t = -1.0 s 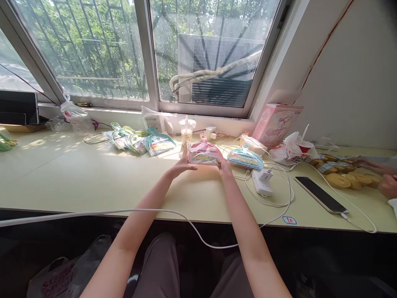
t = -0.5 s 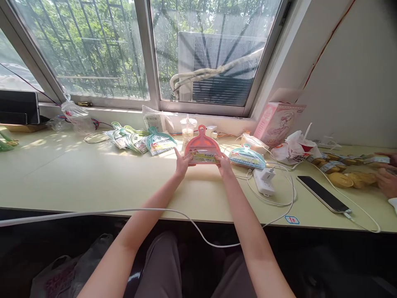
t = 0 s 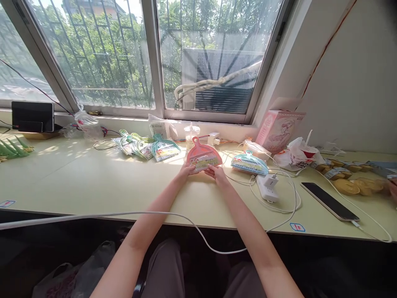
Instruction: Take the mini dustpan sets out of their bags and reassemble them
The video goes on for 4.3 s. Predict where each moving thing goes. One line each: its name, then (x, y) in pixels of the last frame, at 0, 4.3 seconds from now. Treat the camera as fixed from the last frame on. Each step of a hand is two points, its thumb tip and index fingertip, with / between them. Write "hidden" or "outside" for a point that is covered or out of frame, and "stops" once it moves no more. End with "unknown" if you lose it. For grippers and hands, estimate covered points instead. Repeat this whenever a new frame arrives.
pink bagged dustpan set: (203, 156) (249, 161)
teal mini dustpan: (166, 148) (185, 152)
teal mini brush: (166, 151) (186, 154)
colorful paper label: (167, 153) (187, 161)
clear plastic bag: (166, 150) (177, 154)
left hand: (199, 165)/(198, 156) (174, 154)/(173, 153)
right hand: (206, 164)/(206, 164) (198, 163)/(196, 165)

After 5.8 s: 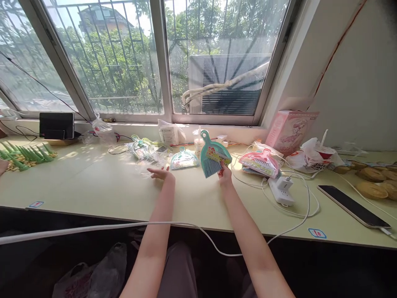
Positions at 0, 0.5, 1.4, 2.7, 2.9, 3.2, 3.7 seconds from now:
teal mini dustpan: (214, 155) (218, 153) (190, 152) (186, 162) (187, 166) (187, 167) (181, 157)
teal mini brush: (213, 158) (216, 155) (192, 156) (219, 161) (214, 174) (211, 181) (209, 179)
colorful paper label: (218, 156) (222, 156) (221, 185) (224, 192) stops
clear plastic bag: (151, 170) (144, 171) (128, 173) stops
right hand: (221, 159)/(222, 163) (224, 157)/(224, 163) (219, 169)/(223, 170) (227, 154)/(224, 157) (213, 165)/(217, 169) (217, 170)/(215, 172) (213, 167)/(213, 167)

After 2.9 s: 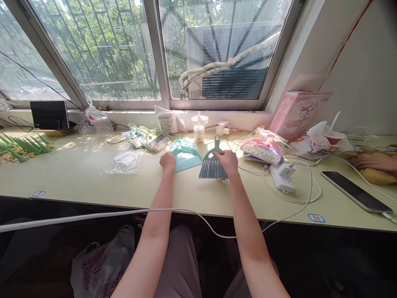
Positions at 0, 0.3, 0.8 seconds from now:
teal mini dustpan: (185, 155) (186, 155) (179, 145)
left hand: (169, 154)/(172, 155) (172, 153)/(172, 153) (166, 146)/(167, 141)

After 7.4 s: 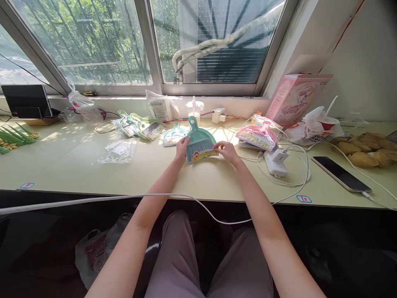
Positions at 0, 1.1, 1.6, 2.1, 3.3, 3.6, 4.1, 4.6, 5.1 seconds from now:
teal mini dustpan: (200, 142) (194, 132) (198, 135) (198, 136) (199, 136) (197, 136) (199, 136) (201, 136) (208, 137)
teal mini brush: (199, 143) (194, 133) (198, 136) (198, 137) (199, 137) (198, 136) (200, 136) (201, 136) (208, 138)
colorful paper label: (205, 154) (197, 140) (200, 143) (201, 142) (203, 142) (201, 141) (204, 141) (207, 143) (212, 144)
left hand: (191, 136)/(189, 136) (191, 139)/(184, 132) (195, 142)/(187, 135) (196, 142)/(188, 132) (196, 142)/(190, 132) (196, 142)/(190, 133) (196, 141)/(189, 131) (202, 144)/(192, 135) (207, 148)/(198, 135)
right hand: (212, 149)/(212, 149) (209, 148)/(211, 146) (213, 147)/(215, 143) (210, 150)/(211, 147) (214, 145)/(223, 142) (214, 144)/(220, 140) (215, 143)/(216, 147) (209, 150)/(209, 143) (212, 143)/(213, 144)

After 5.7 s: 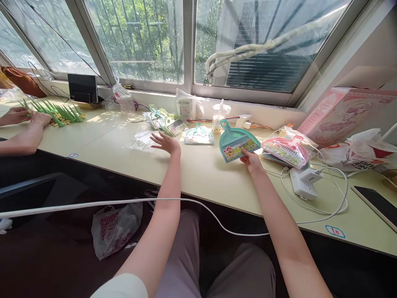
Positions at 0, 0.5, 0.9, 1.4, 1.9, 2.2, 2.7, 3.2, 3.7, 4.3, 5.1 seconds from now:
teal mini dustpan: (238, 142) (237, 144) (239, 142) (232, 152) (233, 150) (230, 148) (234, 144) (232, 141) (236, 138) (236, 138) (245, 135)
teal mini brush: (238, 143) (237, 144) (239, 143) (232, 152) (233, 150) (230, 148) (234, 144) (232, 141) (235, 139) (236, 140) (245, 137)
colorful paper label: (239, 150) (239, 150) (241, 149) (238, 156) (238, 153) (234, 153) (237, 150) (235, 148) (237, 146) (237, 148) (246, 144)
clear plastic bag: (145, 141) (166, 125) (200, 135) (197, 135) (199, 133) (202, 131) (220, 135) (231, 135) (235, 136) (237, 139) (246, 136)
left hand: (172, 137)/(165, 130) (177, 131)/(181, 123) (213, 147)/(219, 144) (200, 147)/(206, 144) (200, 140)/(203, 139) (203, 139)/(207, 136) (221, 146)/(225, 137) (223, 140)/(226, 139) (231, 150)/(225, 143) (232, 149)/(226, 142) (239, 164)/(242, 153)
right hand: (240, 149)/(243, 150) (240, 148)/(243, 149) (242, 148)/(245, 149) (239, 154)/(240, 152) (239, 152)/(241, 151) (236, 151)/(237, 151) (236, 149)/(238, 149) (234, 148)/(237, 149) (237, 146)/(240, 147) (248, 146)/(242, 148) (246, 146)/(250, 146)

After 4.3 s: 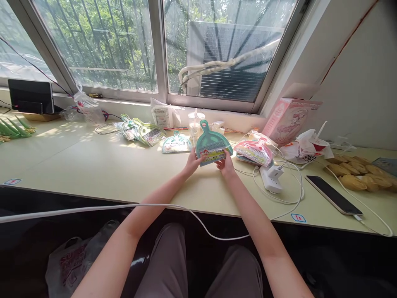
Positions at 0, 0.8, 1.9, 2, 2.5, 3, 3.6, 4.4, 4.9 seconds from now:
teal mini dustpan: (212, 145) (220, 141) (211, 145) (212, 145) (203, 144) (199, 148) (206, 150) (211, 146) (207, 144)
teal mini brush: (212, 147) (220, 143) (211, 146) (212, 147) (203, 145) (199, 149) (206, 151) (211, 148) (207, 146)
colorful paper label: (213, 154) (221, 149) (213, 153) (214, 153) (205, 150) (201, 152) (206, 157) (212, 154) (207, 151)
clear plastic bag: (212, 146) (220, 143) (211, 146) (212, 147) (203, 145) (199, 149) (206, 151) (211, 147) (207, 146)
left hand: (209, 156)/(203, 149) (216, 169)/(219, 158) (210, 160)/(208, 153) (210, 160)/(208, 154) (201, 157)/(199, 150) (195, 159)/(195, 154) (202, 162)/(202, 155) (204, 154)/(202, 149) (197, 149)/(197, 150)
right hand: (223, 151)/(219, 153) (221, 151)/(225, 150) (215, 152)/(217, 153) (214, 153)/(217, 153) (216, 152)/(215, 157) (216, 153)/(214, 154) (217, 153)/(220, 147) (221, 153)/(223, 151) (220, 149)/(217, 149)

